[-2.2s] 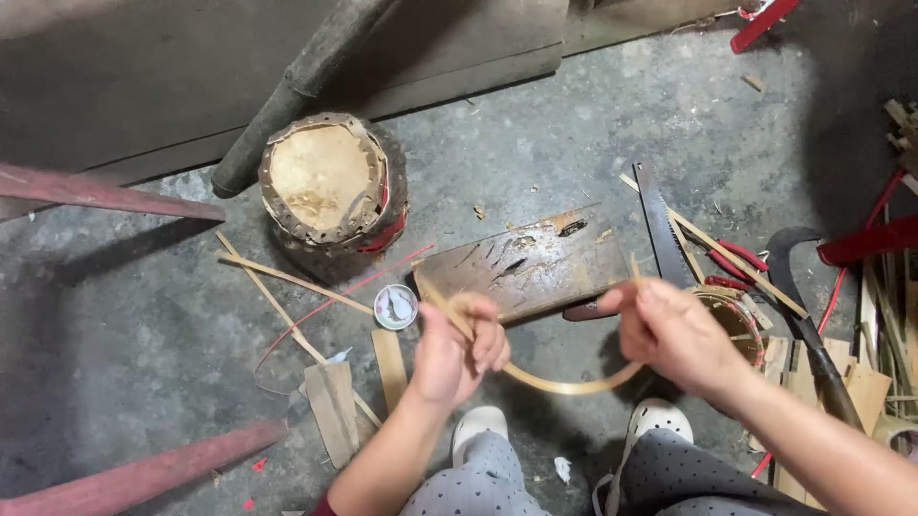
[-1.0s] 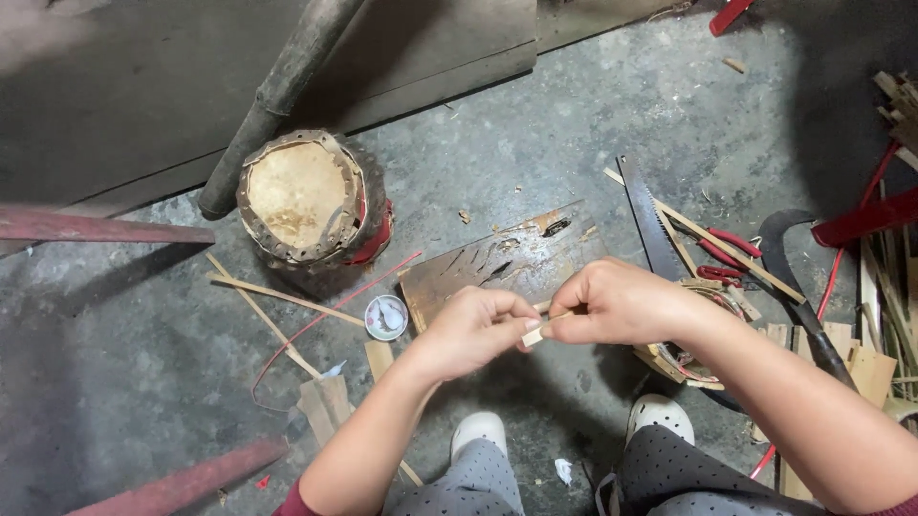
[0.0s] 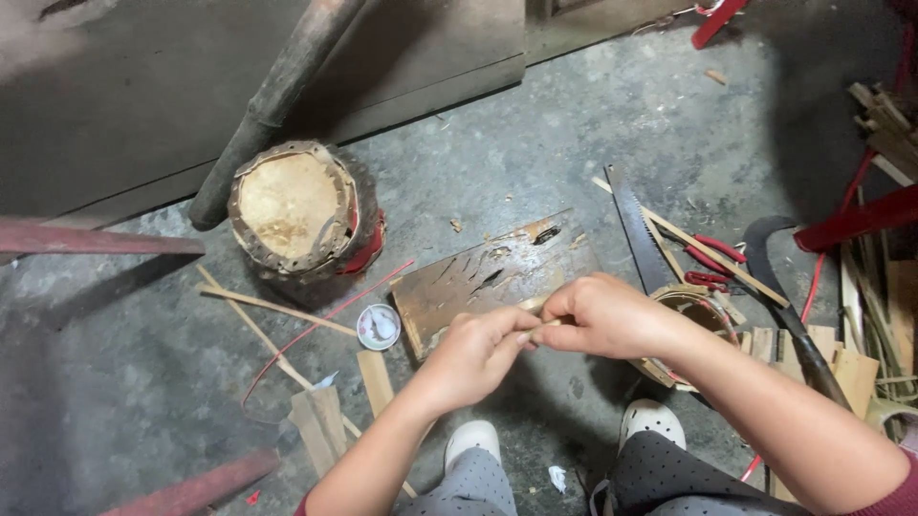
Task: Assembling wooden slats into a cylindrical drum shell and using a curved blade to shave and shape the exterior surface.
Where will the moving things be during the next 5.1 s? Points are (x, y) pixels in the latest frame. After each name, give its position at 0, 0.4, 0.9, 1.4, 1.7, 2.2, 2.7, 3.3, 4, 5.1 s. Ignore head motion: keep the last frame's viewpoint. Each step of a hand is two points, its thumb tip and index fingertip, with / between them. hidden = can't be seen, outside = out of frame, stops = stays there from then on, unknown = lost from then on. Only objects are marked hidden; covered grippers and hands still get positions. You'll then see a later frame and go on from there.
bent bamboo strip hoop: (534, 311) (539, 303) (519, 289) (536, 270) (527, 280) (554, 280) (518, 244) (490, 255) (496, 261) (475, 257)
wooden slat drum shell: (688, 333) (688, 333) (688, 333) (688, 333) (688, 333) (688, 333) (688, 333) (681, 336) (658, 331) (628, 323)
left hand: (524, 336)/(544, 332) (515, 349)/(524, 340) (509, 351)/(516, 337) (519, 342)/(523, 340) (515, 331)/(527, 339) (523, 327)/(538, 342) (501, 294)/(518, 292) (478, 301)/(492, 298) (484, 303)/(496, 298) (469, 303)/(480, 297)
right hand: (539, 336)/(555, 342) (531, 344)/(542, 347) (525, 344)/(543, 348) (531, 336)/(549, 341) (544, 325)/(541, 309) (538, 319)/(539, 325) (649, 251)/(647, 224) (715, 336)/(717, 308) (722, 325)/(703, 297) (750, 325)/(720, 276)

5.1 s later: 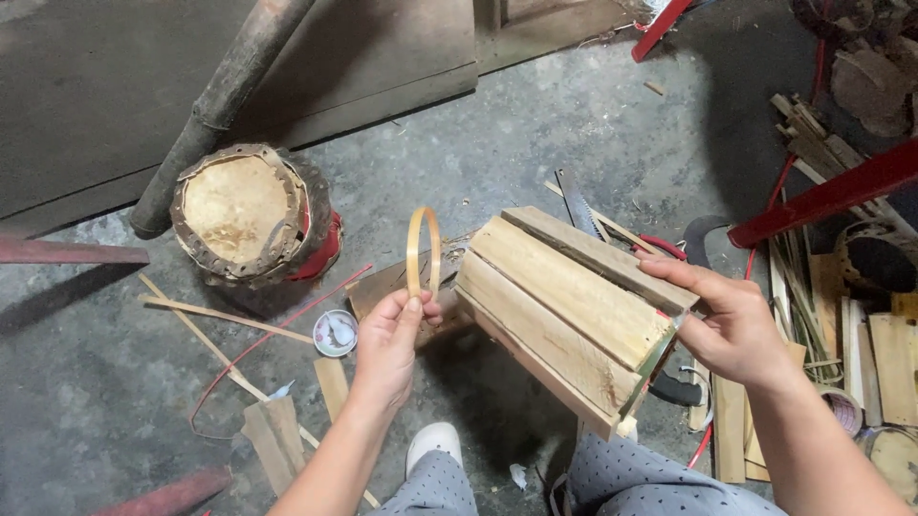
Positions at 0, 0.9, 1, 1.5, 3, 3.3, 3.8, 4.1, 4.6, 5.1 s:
bent bamboo strip hoop: (423, 255) (331, 423) (332, 428) (334, 443) hidden hidden hidden hidden hidden hidden
wooden slat drum shell: (571, 315) (568, 308) (563, 310) (560, 319) (427, 265) (448, 281) (478, 274) (487, 274) (469, 290) (467, 311)
left hand: (418, 301)/(429, 295) (356, 447)/(355, 438) (358, 453)/(359, 444) (364, 470)/(364, 465) (350, 295)/(363, 269) (398, 304)/(405, 285) (474, 348)/(458, 301) (469, 368)/(472, 324) (415, 385)/(418, 354) (376, 324)/(394, 312)
right hand: (675, 310)/(648, 266) (654, 294)/(647, 253) (652, 288)/(643, 253) (643, 304)/(636, 255) (601, 322)/(600, 316) (601, 318)/(603, 313) (583, 347)/(576, 333) (590, 335)/(579, 325) (573, 355)/(561, 281) (577, 372)/(569, 294)

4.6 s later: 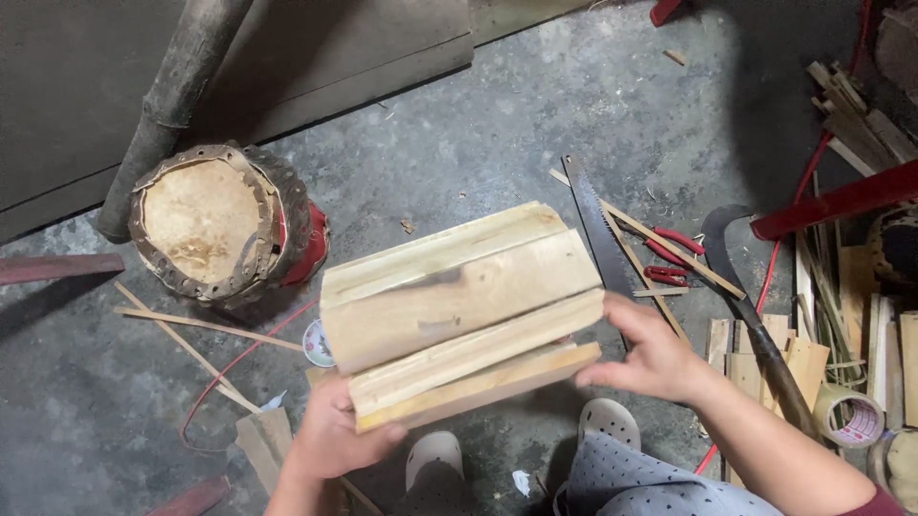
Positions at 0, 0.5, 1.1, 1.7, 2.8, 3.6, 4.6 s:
wooden slat drum shell: (462, 315) (461, 328) (471, 333) (413, 291) (432, 308) (433, 306) (414, 318)
left hand: (402, 429)/(406, 387) (362, 346)/(382, 328) (374, 350)/(400, 322) (388, 352)/(365, 320) (382, 347)/(368, 310) (370, 301)/(342, 289) (440, 369)/(459, 320)
right hand: (579, 389)/(566, 303) (583, 416)/(574, 323) (565, 401)/(572, 353) (528, 328)/(522, 321) (502, 296)/(509, 300) (505, 303)/(487, 292) (511, 328)/(498, 305)

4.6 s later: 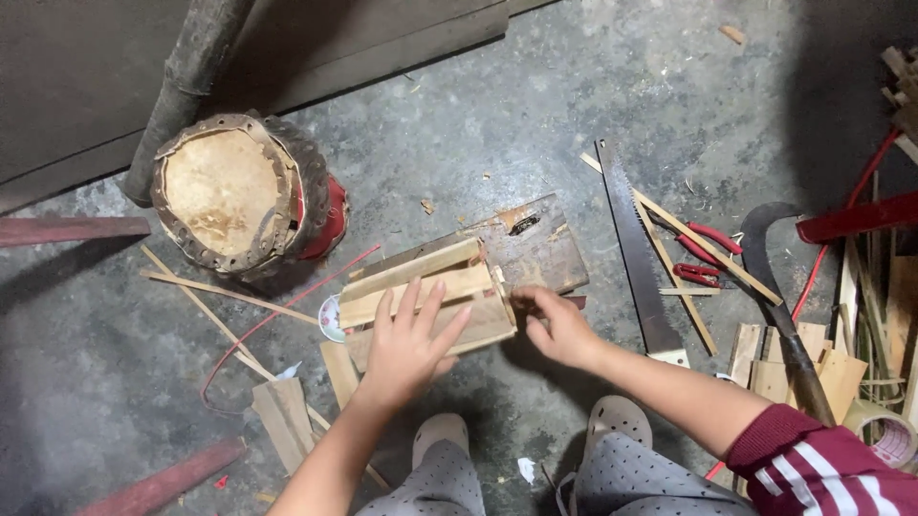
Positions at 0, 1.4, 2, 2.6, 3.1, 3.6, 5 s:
wooden slat drum shell: (426, 304) (422, 309) (417, 313) (405, 312) (407, 315) (407, 317) (416, 316)
left hand: (450, 356)/(472, 310) (462, 358)/(461, 319) (449, 369)/(425, 324) (422, 373)/(383, 331) (422, 379)/(386, 336) (424, 378)/(388, 336) (375, 392)/(340, 332)
right hand: (525, 319)/(513, 296) (488, 282)/(501, 283) (507, 309)/(498, 301) (499, 312)/(485, 296) (477, 264)/(465, 252) (488, 285)/(477, 286) (479, 358)/(448, 244)

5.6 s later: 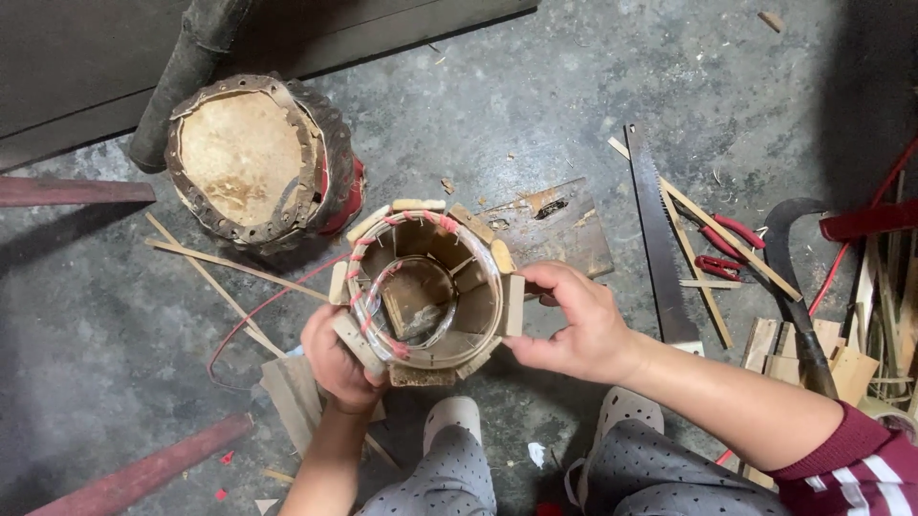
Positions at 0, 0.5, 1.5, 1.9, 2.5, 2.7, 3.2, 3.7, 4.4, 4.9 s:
wooden slat drum shell: (426, 294) (423, 311) (423, 258) (473, 276) (486, 291) (486, 292) (509, 295) (510, 316) (494, 301) (491, 291)
left hand: (383, 380)/(356, 313) (368, 338)/(353, 339) (371, 254)/(385, 238) (405, 265)/(444, 263) (420, 273)/(468, 280) (420, 271)/(474, 280) (413, 307)/(401, 253) (512, 397)/(476, 298) (483, 355)/(477, 316) (521, 336)/(511, 332)
right hand: (503, 334)/(518, 273) (506, 341)/(521, 287) (537, 396)/(507, 293) (537, 329)/(515, 279) (530, 336)/(511, 270) (539, 312)/(506, 279) (545, 261)/(530, 223) (523, 268)/(508, 249) (724, 196)/(718, 185) (780, 332)/(809, 326)

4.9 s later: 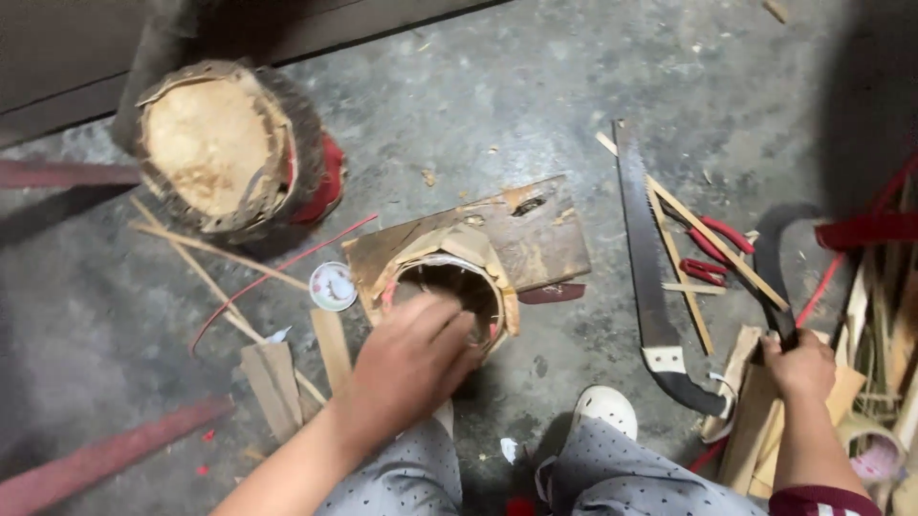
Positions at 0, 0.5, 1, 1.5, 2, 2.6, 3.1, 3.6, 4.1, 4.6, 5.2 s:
wooden slat drum shell: (445, 294) (448, 304) (415, 309) (420, 264) (426, 265) (425, 270) (424, 281) (431, 285) (436, 274) (428, 287) (431, 287)
curved billhook blade: (777, 308) (811, 307) (821, 312) (506, 293) (478, 314) (488, 300) (497, 282) (519, 263) (509, 285) (543, 244) (546, 236)
left hand: (473, 341)/(463, 337) (522, 317)/(474, 301) (470, 273)/(446, 290) (422, 296)/(416, 271) (425, 307)/(433, 286) (405, 291)/(408, 316) (401, 303)/(388, 333) (393, 307)/(383, 335) (391, 303)/(402, 304) (378, 309)/(386, 293) (377, 308)/(386, 279)
right hand: (768, 337)/(800, 332) (805, 341)/(821, 350) (811, 335)/(800, 311) (565, 334)/(536, 284) (546, 343)/(508, 301) (542, 321)/(503, 280) (534, 309)/(514, 272) (555, 292)/(548, 267) (553, 302)/(533, 275) (571, 287)/(573, 251) (576, 275)/(573, 244)

